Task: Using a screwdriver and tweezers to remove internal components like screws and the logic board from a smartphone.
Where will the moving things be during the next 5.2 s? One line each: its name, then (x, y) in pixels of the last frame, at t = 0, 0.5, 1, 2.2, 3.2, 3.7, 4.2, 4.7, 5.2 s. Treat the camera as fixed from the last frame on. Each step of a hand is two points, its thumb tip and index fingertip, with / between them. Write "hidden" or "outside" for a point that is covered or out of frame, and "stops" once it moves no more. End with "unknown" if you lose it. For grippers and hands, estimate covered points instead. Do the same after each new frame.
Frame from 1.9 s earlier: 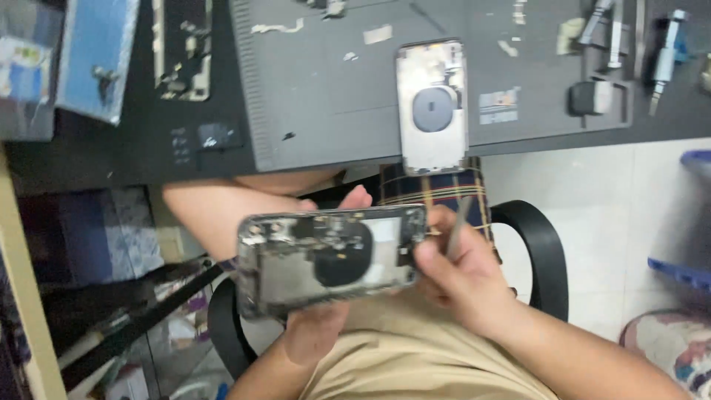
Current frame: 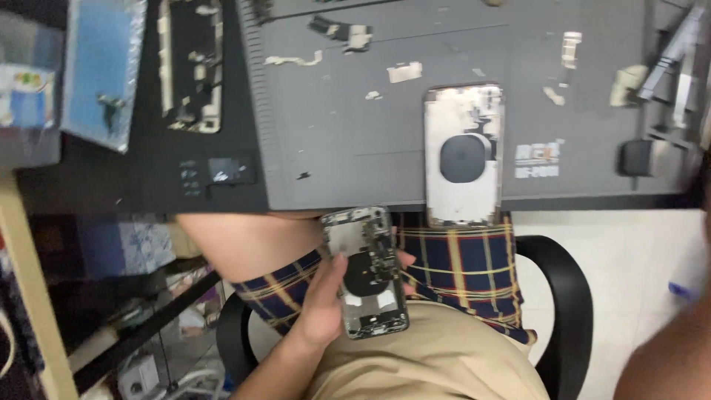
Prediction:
opened smartphone chassis with logic board: (366, 272) (367, 263) (368, 250) (363, 239) (365, 240) (360, 245) (371, 240) stops
dark screwdriver with silver cap: hidden hidden (551, 230) (439, 215) (435, 230) (422, 227) (436, 228) (445, 226) (440, 228)
left hand: (345, 253)/(395, 245) (326, 252)/(395, 245) (358, 226)/(403, 246) (360, 223)/(344, 257) (361, 222)/(345, 254) (353, 222)/(344, 255) (360, 225)/(367, 254) (361, 227)/(351, 258) (362, 225)/(347, 254)

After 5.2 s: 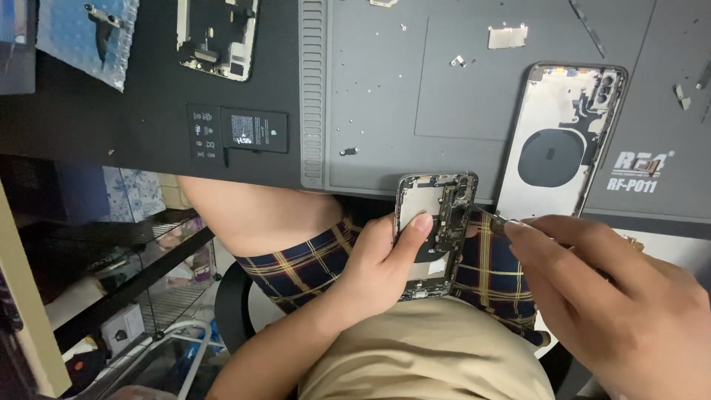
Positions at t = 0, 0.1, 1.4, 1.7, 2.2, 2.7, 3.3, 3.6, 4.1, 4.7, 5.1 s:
dark screwdriver with silver cap: (522, 236) (521, 235) (517, 232) (532, 243) (519, 236) (530, 236) (525, 237) (519, 239) (513, 242) (512, 242) (524, 250)
left hand: (424, 217)/(397, 247) (424, 216)/(397, 246) (424, 217)/(407, 247) (425, 219)/(425, 242) (426, 219)/(430, 241) (423, 217)/(405, 248) (424, 217)/(409, 247) (424, 214)/(398, 246) (423, 215)/(398, 246) (423, 214)/(405, 245) (425, 215)/(430, 242)
right hand: (527, 245)/(519, 233) (526, 243)/(517, 231) (522, 243)/(512, 224) (519, 241)/(504, 225) (518, 243)/(503, 215) (533, 239)/(511, 228) (530, 239)/(511, 229) (520, 252)/(513, 244) (514, 255)/(506, 244) (513, 255)/(505, 243) (544, 271)/(492, 240)

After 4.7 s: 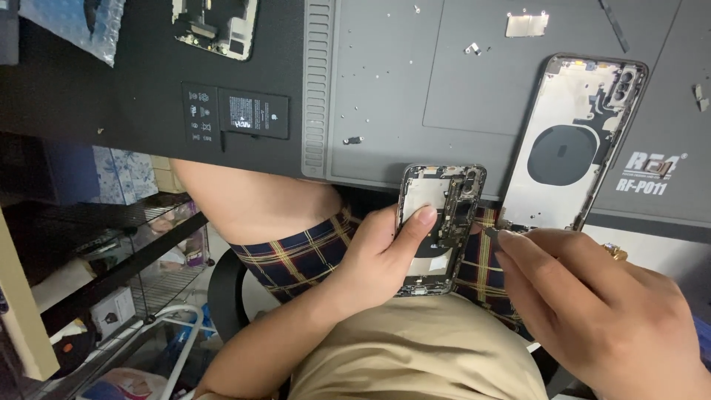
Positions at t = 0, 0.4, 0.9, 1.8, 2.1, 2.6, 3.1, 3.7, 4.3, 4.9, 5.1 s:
opened smartphone chassis with logic board: (438, 230) (437, 233) (439, 233) (438, 232) (439, 232) (440, 230) (443, 229) (442, 229) (445, 253) (461, 291) (465, 304)
dark screwdriver with silver cap: (518, 240) (529, 249) (535, 248) (521, 239) (520, 231) (517, 230) (517, 232) (518, 229) (569, 245) (593, 302) (600, 293)
left hand: (427, 208)/(408, 239) (430, 209)/(433, 237) (430, 210)/(402, 243) (429, 209)/(400, 240) (430, 211)/(403, 243) (431, 213)/(409, 244) (433, 217)/(433, 238) (433, 215)/(438, 232) (440, 237)/(458, 253) (452, 282)/(421, 314) (458, 288)/(507, 299)
right hand: (518, 253)/(511, 241) (548, 270)/(497, 237) (516, 266)/(499, 226) (529, 255)/(520, 245) (530, 244)/(532, 230) (520, 237)/(522, 222) (513, 234)/(525, 218) (550, 238)/(516, 222) (578, 265)/(600, 233) (523, 272)/(528, 257) (525, 288)/(525, 269)

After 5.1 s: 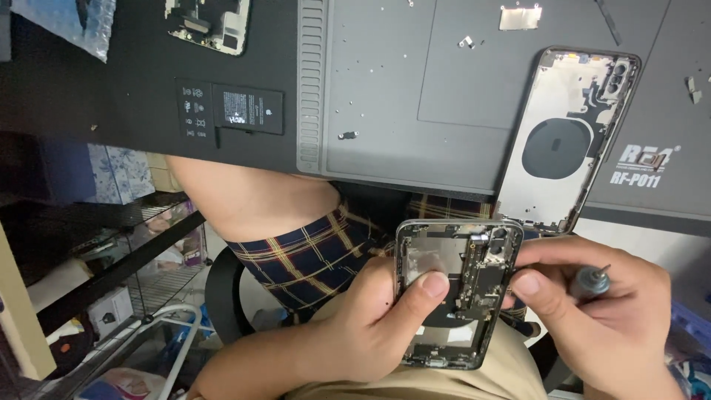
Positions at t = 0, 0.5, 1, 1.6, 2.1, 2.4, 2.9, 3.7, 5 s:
opened smartphone chassis with logic board: (455, 293) (446, 259) (443, 238) (468, 244) (472, 244) (473, 243) (453, 252) (413, 227) (411, 211)
dark screwdriver with silver cap: (590, 282) (560, 259) (549, 280) (541, 292) (536, 290) (535, 286) (626, 275) (588, 81) (495, 215)
left hand: (447, 276)/(497, 288) (435, 253)/(409, 286) (429, 241)/(418, 266) (450, 260)/(445, 276) (451, 264)/(467, 236) (451, 262)/(463, 252) (439, 243)/(415, 279) (403, 210)/(388, 251) (401, 199)/(382, 234)
right hand: (517, 279)/(517, 260) (573, 267)/(563, 229) (515, 272)/(541, 256) (520, 225)/(527, 265) (526, 225)/(523, 266) (536, 233)/(524, 277) (573, 207)/(593, 242) (525, 80)/(551, 60) (488, 235)/(497, 207)

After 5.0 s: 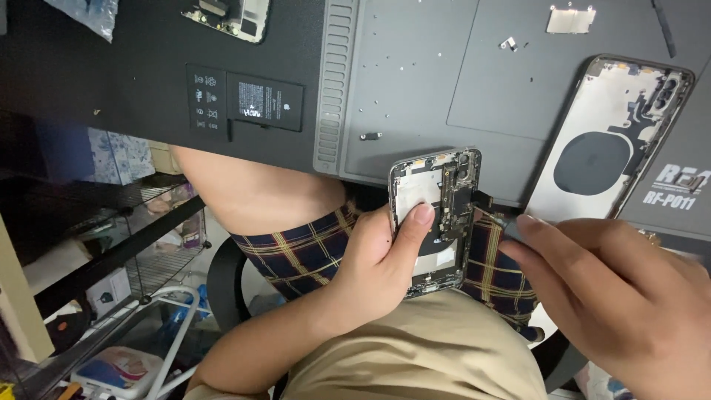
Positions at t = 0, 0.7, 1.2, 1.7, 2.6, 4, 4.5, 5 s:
opened smartphone chassis with logic board: (433, 222) (437, 222) (438, 222) (434, 222) (433, 228) (371, 258) (397, 252) (406, 283)
dark screwdriver with silver cap: (522, 231) (532, 244) (522, 241) (518, 234) (555, 267) hidden hidden hidden
left hand: (424, 210)/(401, 243) (428, 214)/(438, 225) (427, 216)/(428, 236) (426, 212)/(416, 241) (425, 205)/(449, 215) (351, 227)/(396, 209) (382, 223)/(439, 219) (394, 271)/(461, 256)
right hand: (512, 251)/(526, 223) (512, 250)/(512, 226) (523, 244)/(516, 220) (527, 251)/(520, 242) (539, 287)/(550, 242) outside unknown

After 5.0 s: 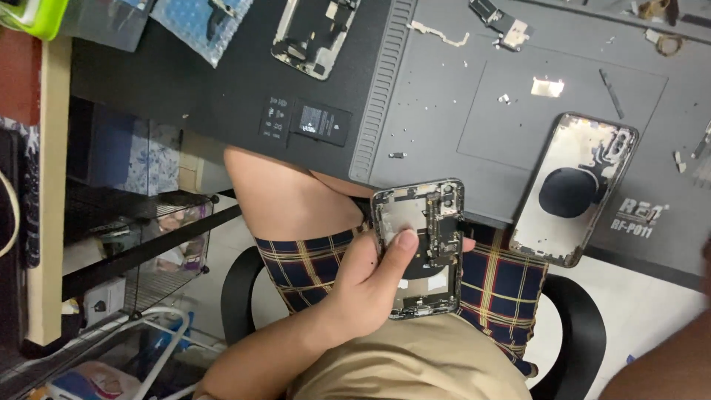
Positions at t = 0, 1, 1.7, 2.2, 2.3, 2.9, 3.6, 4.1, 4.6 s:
opened smartphone chassis with logic board: (420, 249) (446, 270) (407, 238) (407, 230) (406, 231) (408, 231) (421, 236) stops
gray screwdriver with dark cap: hidden (581, 322) (544, 189) (535, 196) (536, 198) (602, 235) (540, 315) (540, 321) (531, 323)
left hand: (414, 232)/(462, 236) (434, 249)/(443, 273) (398, 219)/(429, 233) (400, 212)/(435, 217) (395, 215)/(420, 217) (394, 212)/(420, 214) (412, 220)/(449, 231) (412, 226)/(409, 256) (415, 225)/(398, 261)

